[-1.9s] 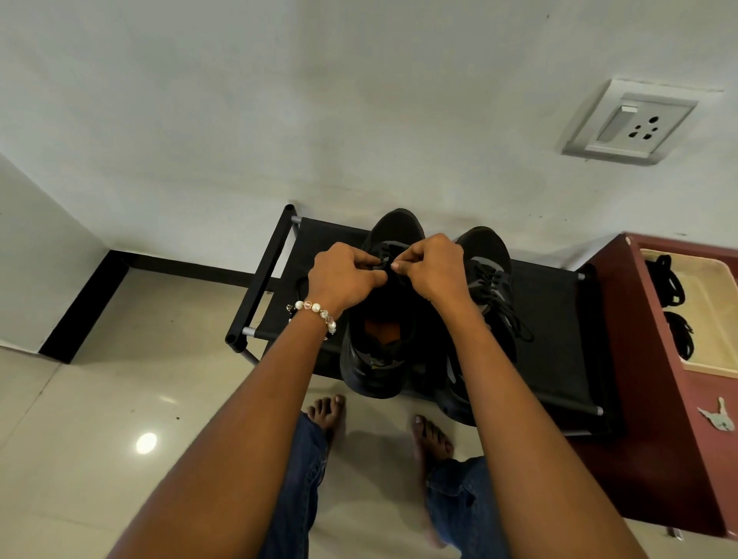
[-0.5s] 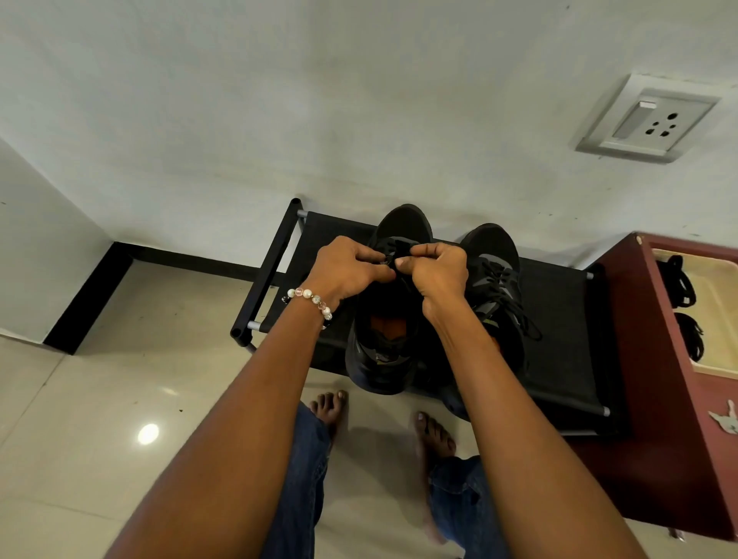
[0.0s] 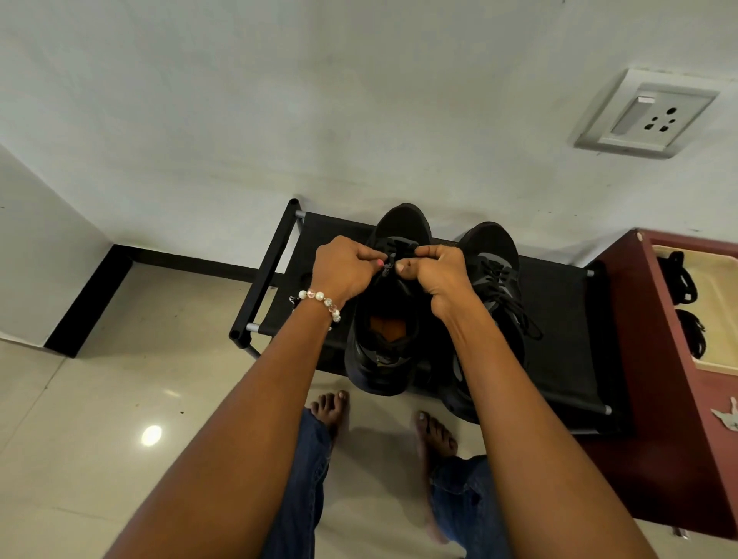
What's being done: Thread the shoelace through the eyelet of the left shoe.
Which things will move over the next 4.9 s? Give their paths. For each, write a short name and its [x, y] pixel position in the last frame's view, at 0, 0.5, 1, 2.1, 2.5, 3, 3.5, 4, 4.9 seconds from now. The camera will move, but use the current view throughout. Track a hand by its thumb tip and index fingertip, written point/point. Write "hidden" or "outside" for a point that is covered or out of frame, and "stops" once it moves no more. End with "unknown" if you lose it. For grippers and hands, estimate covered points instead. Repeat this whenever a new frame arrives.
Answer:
black shoelace: [389, 263] [390, 259] [348, 224] [335, 276] [363, 236] [346, 259] [350, 279] [379, 268] [375, 258]
left hand: [379, 260]/[383, 254] [384, 248]/[381, 252] [309, 205]/[320, 201] [329, 200]/[333, 204] [353, 224]/[361, 236] [332, 219]/[335, 228] [341, 248]/[336, 257] [374, 259]/[369, 265] [365, 242]/[364, 257]
right hand: [393, 274]/[407, 255] [395, 265]/[402, 251] [409, 302]/[422, 310] [412, 298]/[417, 307] [413, 290]/[418, 294] [415, 294]/[419, 293] [414, 295]/[412, 293] [415, 294]/[419, 291] [409, 294]/[419, 286]

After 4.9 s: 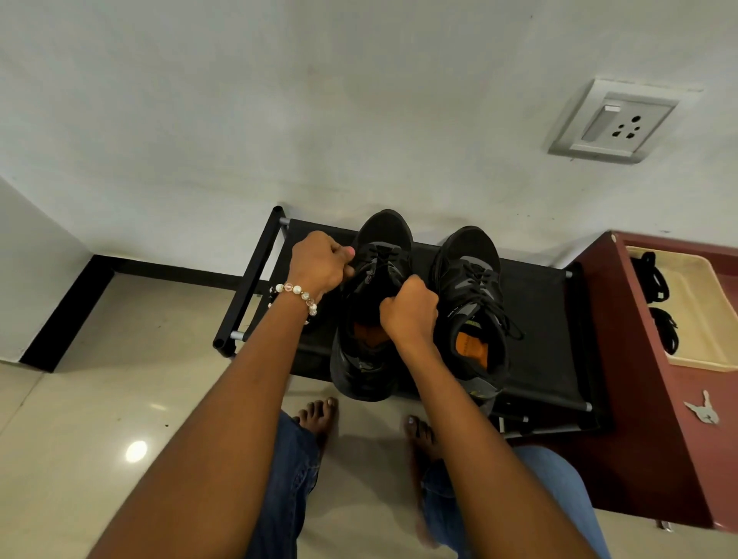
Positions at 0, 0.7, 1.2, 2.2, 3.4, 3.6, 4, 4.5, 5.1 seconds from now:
black shoelace: [360, 264] [350, 217] [398, 233] [394, 246] [396, 272] [397, 272] [401, 270] [456, 250] [439, 237]
left hand: [349, 248]/[349, 263] [309, 208]/[319, 195] [366, 230]/[369, 210] [393, 241]/[396, 231] [385, 263]/[387, 270] [388, 263]/[391, 273] [394, 273]/[391, 271] [392, 299]/[363, 252] [387, 302]/[339, 249]
right hand: [395, 299]/[404, 290] [399, 243]/[393, 255] [420, 221]/[413, 238] [397, 236]/[403, 241] [405, 279]/[399, 283] [404, 282]/[400, 284] [404, 260]/[400, 274] [508, 230]/[498, 226] [475, 222]/[470, 218]

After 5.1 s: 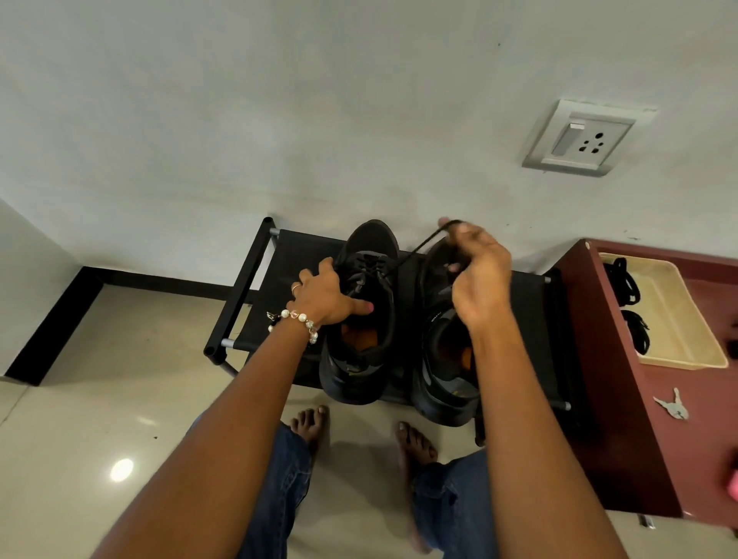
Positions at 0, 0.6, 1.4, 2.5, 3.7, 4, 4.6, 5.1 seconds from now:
black shoelace: [421, 246] [403, 264] [387, 276] [367, 282] [356, 281] [355, 281] [355, 279] [358, 274]
left hand: [373, 308]/[326, 258] [376, 305]/[337, 264] [369, 293]/[347, 265] [363, 293]/[353, 277] [353, 286]/[354, 275] [350, 284]/[356, 273] [348, 270]/[349, 271] [352, 270]/[349, 282]
right hand: [454, 231]/[449, 227] [407, 259]/[402, 266] [394, 273]/[393, 283] [372, 277]/[375, 279] [362, 279]/[362, 285] [361, 278]/[360, 285] [356, 286]/[362, 278] [362, 284]/[371, 271]

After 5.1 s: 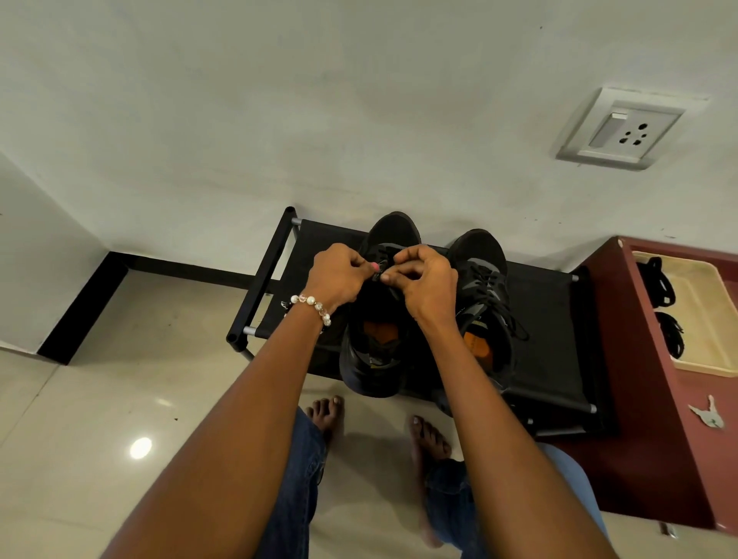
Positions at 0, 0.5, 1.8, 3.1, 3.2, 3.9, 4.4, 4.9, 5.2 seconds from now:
black shoelace: [382, 266] [338, 235] [375, 277] [357, 276] [352, 280] [375, 272] [373, 262] [365, 235] [360, 211]
left hand: [376, 261]/[371, 274] [297, 210]/[315, 212] [371, 277]/[371, 276] [353, 261]/[348, 275] [348, 271]/[336, 289] [367, 272]/[373, 269] [368, 253]/[365, 269] [361, 195]/[382, 191] [318, 199]/[332, 186]
right hand: [385, 276]/[395, 263] [395, 307]/[416, 305] [404, 303]/[409, 311] [407, 300]/[412, 310] [405, 301]/[411, 309] [405, 301]/[410, 308] [404, 303]/[411, 308] [353, 261]/[357, 255] [409, 242]/[402, 253]

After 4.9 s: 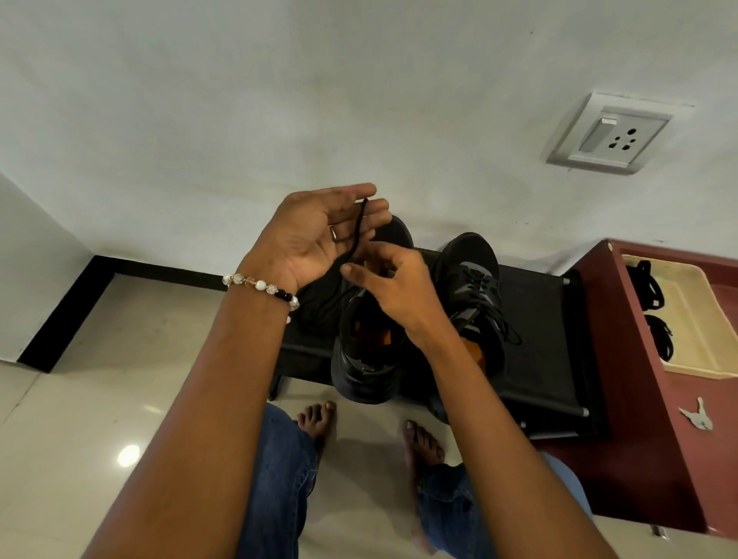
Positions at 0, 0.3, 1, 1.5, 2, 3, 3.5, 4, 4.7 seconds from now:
black shoelace: [355, 240] [350, 215] [391, 253] [394, 261] [390, 277] [397, 281] [399, 278] [410, 263] [398, 273]
left hand: [351, 199]/[372, 195] [308, 203]/[322, 189] [383, 256]/[391, 244] [391, 263]/[396, 244] [380, 270]/[381, 274] [390, 279]/[384, 278] [393, 278]/[388, 278] [390, 305]/[351, 254] [397, 309]/[352, 264]
right hand: [343, 266]/[348, 260] [400, 248]/[393, 259] [400, 251]/[401, 263] [396, 252]/[401, 256] [389, 296]/[395, 282] [404, 277]/[405, 291] [411, 271]/[410, 293] [419, 263]/[418, 258] [402, 272]/[407, 275]

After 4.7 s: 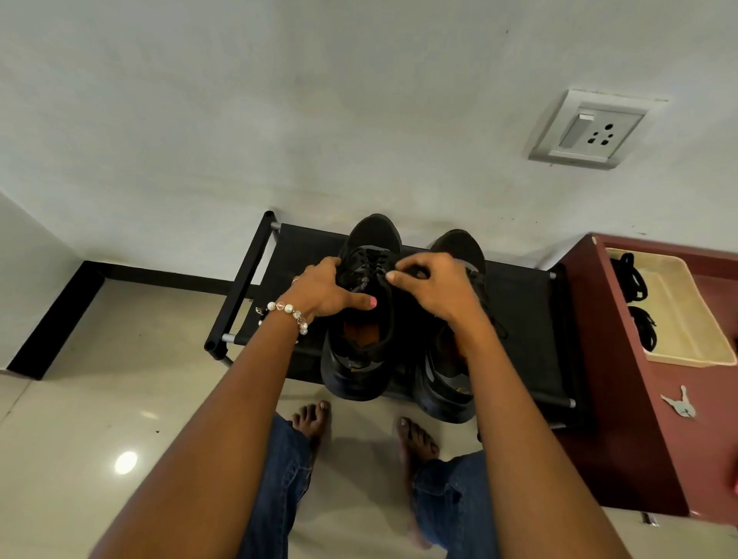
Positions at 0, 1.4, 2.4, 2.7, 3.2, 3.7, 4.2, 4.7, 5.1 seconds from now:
black shoelace: [385, 271] [391, 266] [361, 279] [357, 280] [352, 282] [354, 280] [357, 277] [356, 272] [359, 270]
left hand: [385, 306]/[341, 263] [377, 301]/[348, 265] [354, 280]/[357, 274] [353, 278]/[354, 275] [347, 281]/[350, 276] [348, 280]/[350, 278] [341, 265]/[354, 274] [350, 275]/[352, 261] [347, 270]/[361, 259]
right hand: [389, 269]/[395, 273] [403, 270]/[406, 265] [363, 276]/[365, 283] [363, 276]/[360, 282] [347, 282]/[353, 284] [343, 288]/[364, 282] [359, 289]/[362, 284] [363, 287]/[360, 257] [361, 289]/[366, 262]

